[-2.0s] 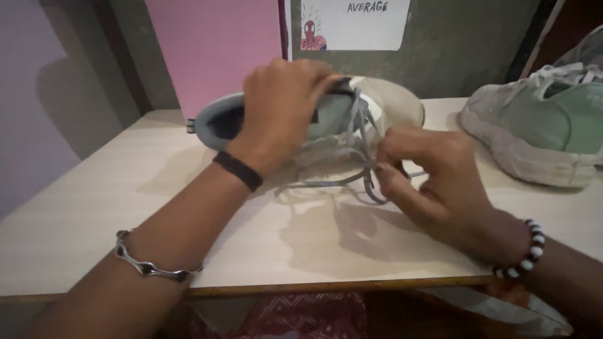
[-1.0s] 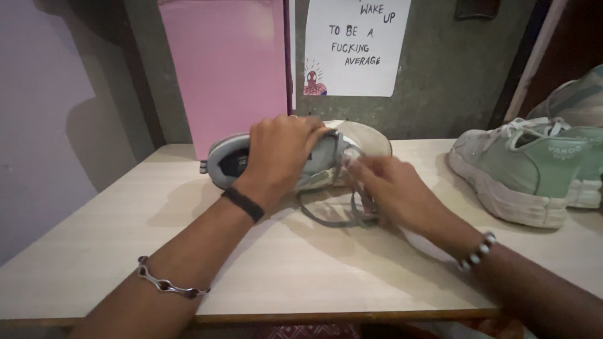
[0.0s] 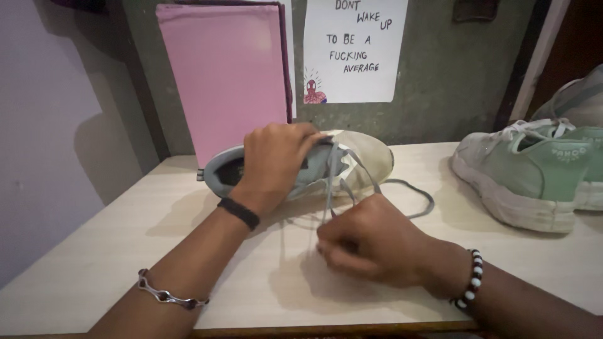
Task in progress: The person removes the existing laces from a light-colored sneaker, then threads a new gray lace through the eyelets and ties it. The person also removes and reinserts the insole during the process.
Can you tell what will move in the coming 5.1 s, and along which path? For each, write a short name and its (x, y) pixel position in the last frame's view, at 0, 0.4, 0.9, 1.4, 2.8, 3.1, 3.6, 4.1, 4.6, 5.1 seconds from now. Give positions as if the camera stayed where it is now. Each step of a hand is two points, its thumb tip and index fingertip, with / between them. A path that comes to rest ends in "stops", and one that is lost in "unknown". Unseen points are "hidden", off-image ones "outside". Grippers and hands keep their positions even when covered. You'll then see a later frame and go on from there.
gray shoelace: (353, 196) (351, 218) (361, 226) (362, 214) (370, 243) (379, 230) (380, 232) (380, 235) (378, 232) (374, 228)
left hand: (323, 137)/(315, 137) (328, 141)/(321, 140) (327, 137)/(315, 140) (321, 136)/(313, 136) (331, 144)/(319, 144) (326, 155)/(329, 148) (328, 153)/(326, 151) (330, 149)/(327, 148) stops
right hand: (323, 249)/(341, 256) (345, 171)/(352, 184) (352, 176)/(355, 193) (338, 275)/(353, 276) (364, 219)/(374, 214) (351, 186)/(354, 197) (351, 148)/(347, 144) (347, 163)/(341, 152) (353, 179)/(351, 175) (351, 173)/(362, 168)

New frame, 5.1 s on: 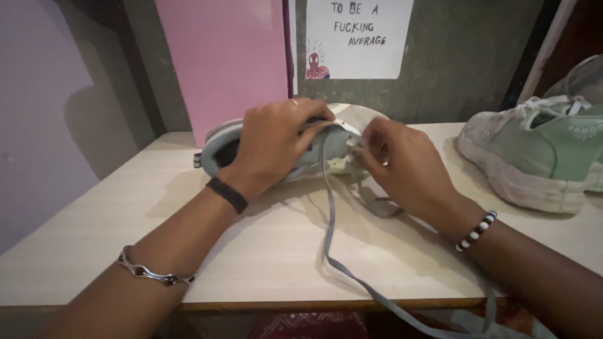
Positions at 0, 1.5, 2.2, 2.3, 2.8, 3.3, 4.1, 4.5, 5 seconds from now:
gray shoelace: (377, 209) (377, 211) (383, 209) (383, 210) (388, 213) (389, 203) (388, 213) (398, 211) (347, 257)
left hand: (328, 124)/(329, 119) (325, 118)/(320, 105) (335, 175)/(323, 161) (327, 169)/(324, 164) (323, 179)/(324, 180) (322, 180)/(325, 181) (318, 178)/(330, 176) (315, 175)/(326, 172) (321, 175)/(327, 173)
right hand: (354, 150)/(366, 145) (358, 169)/(349, 163) (356, 163)/(354, 155) (356, 157)/(344, 150) (356, 168)/(350, 162) (356, 146)/(355, 141) (355, 174)/(358, 160) (356, 145)/(358, 146) (354, 180)/(365, 166)

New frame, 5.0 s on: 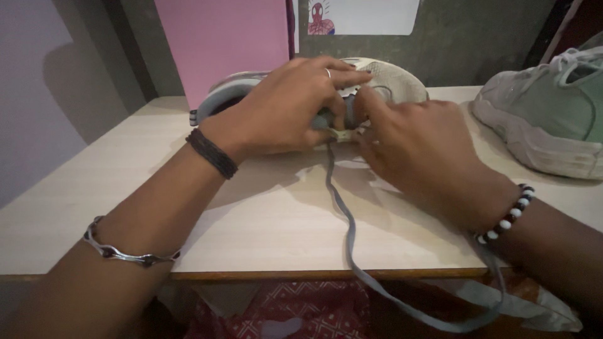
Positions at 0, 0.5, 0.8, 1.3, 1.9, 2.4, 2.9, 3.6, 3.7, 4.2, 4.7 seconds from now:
gray shoelace: (352, 226) (416, 178) (408, 175) (351, 225) (351, 223) (404, 180) (350, 224) (406, 190) (409, 194) (396, 224) (401, 223)
left hand: (326, 137)/(332, 134) (336, 132)/(330, 131) (334, 129)/(329, 131) (330, 131)/(324, 133) (334, 130)/(322, 136) (357, 139)/(324, 136) (334, 130)/(341, 121) (338, 135)/(334, 128) (331, 123)/(353, 96) (342, 131)/(341, 125) (353, 131)/(345, 125)
right hand: (362, 142)/(376, 127) (387, 85)/(381, 108) (387, 105)/(385, 122) (364, 129)/(354, 131) (367, 144)/(384, 167) (409, 75)/(388, 88) (360, 131)/(372, 107) (397, 78)/(393, 99) (433, 45)/(419, 67) (353, 140)/(362, 120) (364, 114)/(357, 120)

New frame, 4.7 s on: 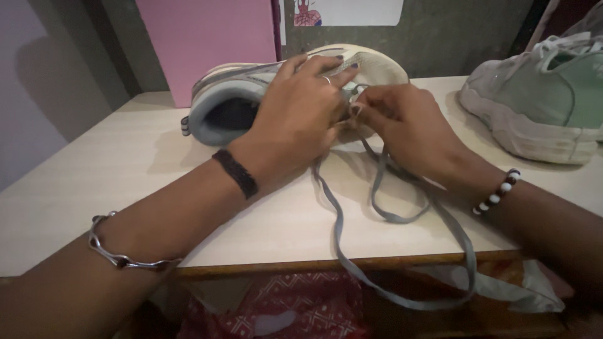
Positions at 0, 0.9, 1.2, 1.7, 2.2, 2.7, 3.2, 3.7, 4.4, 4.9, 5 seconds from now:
left hand: (345, 125)/(337, 120) (355, 132)/(348, 102) (341, 129)/(337, 128) (345, 118)/(338, 124) (344, 127)/(336, 122) (347, 111)/(334, 111) (354, 123)/(347, 124) (342, 118)/(342, 116) (336, 130)/(335, 120) (334, 127)/(335, 117) (333, 125)/(334, 117)
right hand: (356, 108)/(349, 115) (359, 115)/(358, 111) (363, 110)/(358, 107) (361, 101)/(362, 102) (356, 106)/(353, 100) (354, 102)/(353, 97) (359, 99)/(354, 90) (342, 103)/(335, 92) (347, 132)/(353, 115) (353, 120)/(355, 111) (357, 110)/(356, 109)

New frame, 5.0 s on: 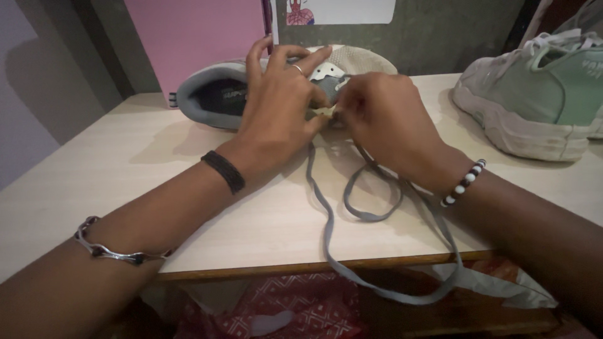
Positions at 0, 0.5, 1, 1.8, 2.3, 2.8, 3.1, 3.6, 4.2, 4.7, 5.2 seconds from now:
gray shoelace: (379, 217) (382, 216) (379, 215) (376, 218) (376, 215) (378, 211) (377, 210) (372, 205) (376, 203) stops
left hand: (323, 121)/(324, 114) (320, 119)/(325, 113) (323, 118)/(322, 113) (322, 108)/(324, 104) (319, 121)/(323, 121) (320, 106)/(326, 101) (319, 99)/(324, 91) (320, 121)/(331, 104) (318, 109)/(330, 95) (329, 108)/(335, 99) (328, 109)/(335, 101)
right hand: (345, 106)/(344, 105) (345, 120)/(347, 109) (338, 114)/(339, 112) (349, 121)/(343, 103) (341, 118)/(339, 111) (341, 105)/(342, 109) (339, 97)/(341, 113) (350, 102)/(348, 110) (353, 107)/(352, 110) (360, 109)/(357, 107) (353, 109)/(354, 109)

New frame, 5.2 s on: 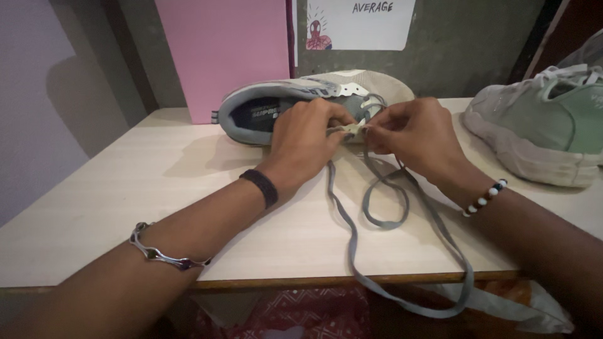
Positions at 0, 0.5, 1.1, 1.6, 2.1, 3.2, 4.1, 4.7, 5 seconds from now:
gray and cream sneaker: (316, 108) (314, 111) (311, 109) (312, 110) (311, 108) (314, 106) (308, 109) (284, 95) (292, 105)
gray shoelace: (390, 223) (391, 224) (387, 221) (391, 224) (396, 206) (397, 221) (385, 224) (355, 219) (357, 207)
left hand: (346, 131)/(352, 124) (340, 140)/(347, 126) (343, 140)/(346, 132) (341, 137)/(346, 125) (339, 140)/(344, 126) (335, 119)/(332, 106) (342, 134)/(334, 126) (317, 110)/(308, 104) (326, 119)/(317, 117)
right hand: (369, 132)/(369, 132) (366, 134)/(366, 128) (364, 136)/(366, 130) (374, 119)/(379, 99) (445, 69)/(412, 87) (368, 141)/(336, 142) (356, 139)/(361, 137) (358, 204)/(352, 213) (340, 118)/(344, 139)

